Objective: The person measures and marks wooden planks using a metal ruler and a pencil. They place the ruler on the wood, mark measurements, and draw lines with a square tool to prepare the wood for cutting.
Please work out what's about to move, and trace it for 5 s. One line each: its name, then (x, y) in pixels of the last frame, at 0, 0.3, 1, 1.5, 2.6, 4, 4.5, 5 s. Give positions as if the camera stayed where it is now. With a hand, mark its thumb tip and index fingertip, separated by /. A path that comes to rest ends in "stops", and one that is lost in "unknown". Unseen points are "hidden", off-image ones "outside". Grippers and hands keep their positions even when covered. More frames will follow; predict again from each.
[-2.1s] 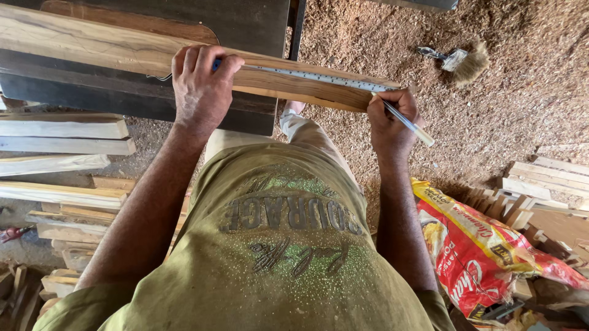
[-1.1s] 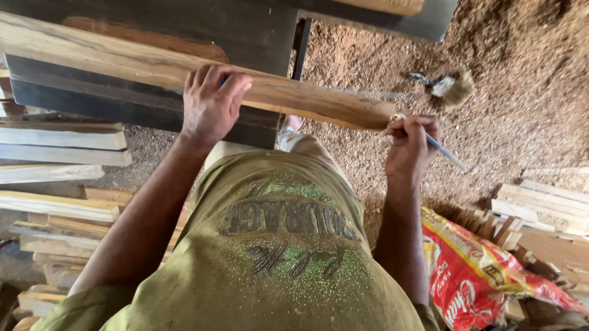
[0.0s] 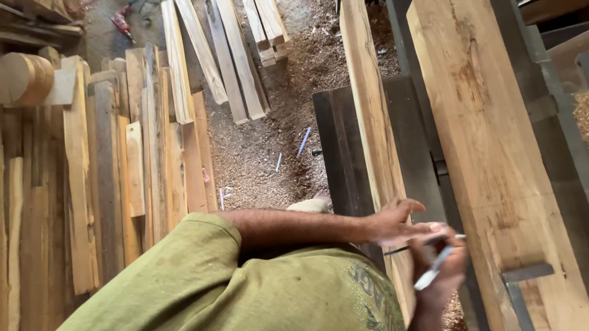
blue and white tape measure: (431, 230) (510, 218) (516, 217) stops
blue and white pen: (434, 267) (511, 227) (481, 307) outside outside outside outside (521, 311)
black metal try square: (515, 280) (515, 280) (515, 280) outside outside outside outside (519, 277)
left hand: (432, 230)/(420, 217) (420, 208)/(411, 195) (438, 241)/(440, 229) outside outside outside outside (261, 195)/(263, 180)
right hand: (416, 236)/(436, 238) (500, 215)/(529, 215) (496, 302)/(524, 305) outside outside outside outside (504, 293)/(518, 298)

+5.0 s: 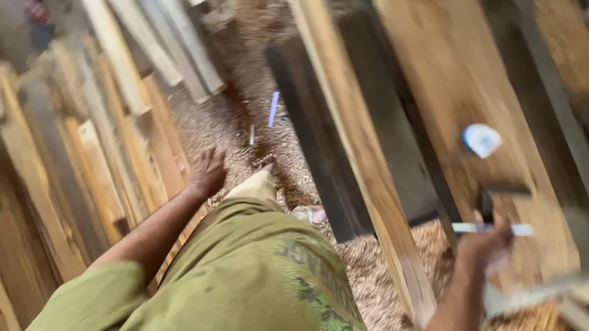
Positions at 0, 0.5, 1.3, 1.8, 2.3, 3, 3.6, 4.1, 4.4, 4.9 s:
blue and white tape measure: (481, 140) (481, 140) (481, 140) (481, 140) (481, 140) (399, 161) (380, 272) (383, 197) (387, 204) (394, 212)
blue and white pen: (492, 228) (417, 145) outside (296, 67) (425, 163) (404, 186) (398, 306) outside outside outside
black metal try square: (490, 198) hidden hidden (485, 227) (485, 227) (485, 227) (485, 227) hidden hidden hidden
left hand: (224, 172)/(223, 156) (193, 170)/(195, 168) (170, 127)/(170, 131) (191, 15)/(190, 18) outside (370, 151)/(379, 132) (392, 301)/(393, 279) (404, 220)/(404, 217) (403, 220)/(402, 215) (398, 215)/(396, 213)

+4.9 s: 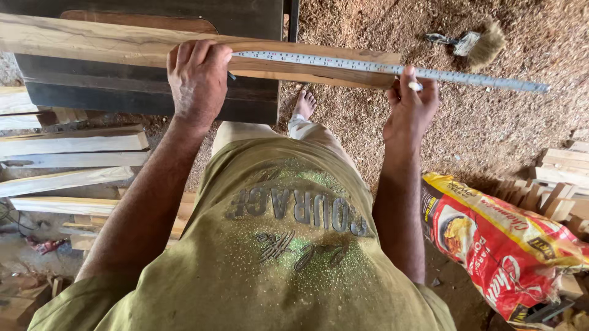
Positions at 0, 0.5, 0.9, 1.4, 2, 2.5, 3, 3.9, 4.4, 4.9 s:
blue and white tape measure: (226, 55) (227, 56) (231, 53) (222, 52) (229, 52) (229, 54) (232, 54) (212, 58) stops
blue and white pen: (415, 86) (444, 88) (415, 84) (429, 87) (408, 87) (407, 90) (407, 91) (376, 124) (359, 97) (358, 94)
right hand: (412, 72)/(412, 76) (436, 68)/(427, 74) (407, 66)/(407, 72) (419, 68)/(418, 75) (402, 69)/(403, 77) (402, 71)/(402, 80) (402, 73)/(403, 81) (372, 108)/(365, 96) (337, 74)/(340, 75) (338, 71)/(339, 73)

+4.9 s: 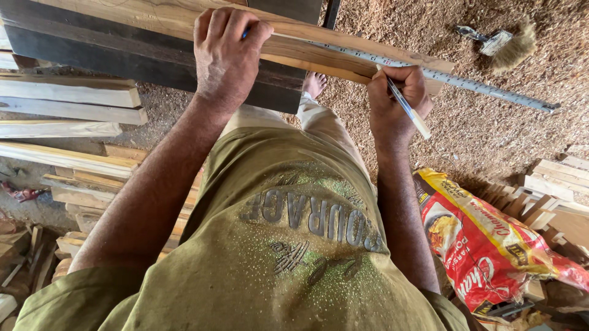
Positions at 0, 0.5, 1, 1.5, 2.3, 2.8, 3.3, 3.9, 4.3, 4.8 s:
blue and white tape measure: (245, 33) (245, 34) (245, 35) (247, 29) (270, 14) hidden hidden hidden hidden hidden
blue and white pen: (403, 102) (404, 103) (405, 102) (491, 146) (507, 105) (454, 166) (403, 137) (394, 138) (389, 120) (386, 113)
black metal try square: hidden hidden hidden hidden outside outside (396, 35) (356, 57) (365, 63) (364, 64)
left hand: (264, 33)/(263, 35) (263, 31)/(263, 34) (263, 33)/(263, 34) (263, 31)/(262, 32) (285, 19)/outside unknown
right hand: (385, 72)/(387, 75) (386, 71)/(386, 73) (385, 72)/(387, 74) (482, 103)/(488, 105) (507, 71)/(510, 70) (458, 130)/(460, 125) (395, 106)/(431, 103) (394, 108)/(386, 101) (385, 96)/(388, 93) (380, 88)/(384, 86)

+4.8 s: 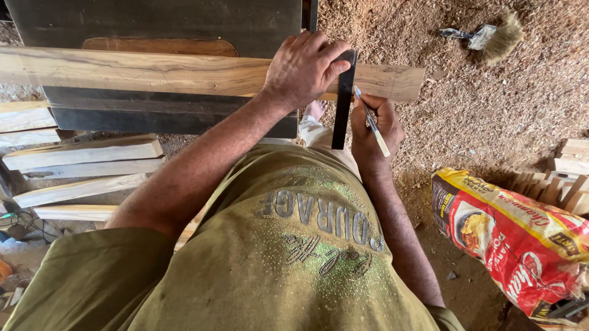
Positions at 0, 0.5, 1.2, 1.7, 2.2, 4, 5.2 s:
blue and white tape measure: hidden hidden hidden hidden hidden outside (33, 214)
blue and white pen: (372, 123) (370, 122) (368, 107) (384, 137) (376, 140) (418, 179) (31, 216)
black metal try square: (346, 85) (345, 85) (346, 85) (346, 86) (345, 86) outside hidden
left hand: (347, 68)/(343, 44) (349, 69)/(346, 43) (350, 72)/(347, 42) (350, 71)/(349, 39) (350, 70)/(347, 38) outside (20, 208)/(23, 197)
right hand: (361, 103)/(365, 101) (360, 103)/(365, 100) (359, 89)/(364, 87) (365, 107)/(367, 110) (363, 118)/(364, 123) (410, 145)/(406, 141) (43, 232)/(21, 205)

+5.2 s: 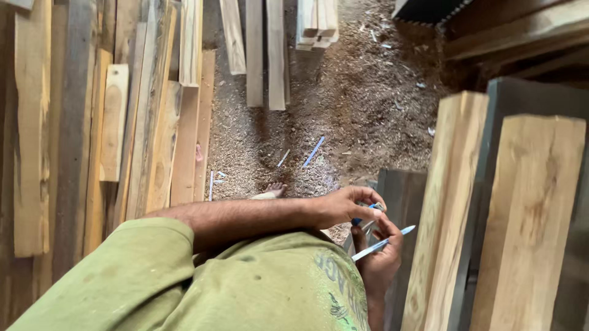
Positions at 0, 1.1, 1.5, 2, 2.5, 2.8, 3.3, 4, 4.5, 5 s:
blue and white tape measure: (366, 215) outside outside outside outside outside outside stops
blue and white pen: (383, 244) outside outside outside outside outside outside stops
left hand: (379, 214)/(382, 211) outside outside outside/(322, 6) outside/(352, 21) outside/(347, 19) outside/(351, 24) outside/(351, 21) (367, 0)/(352, 24) (368, 3)/(353, 27)
right hand: (355, 228)/(382, 218) outside outside outside outside outside outside stops

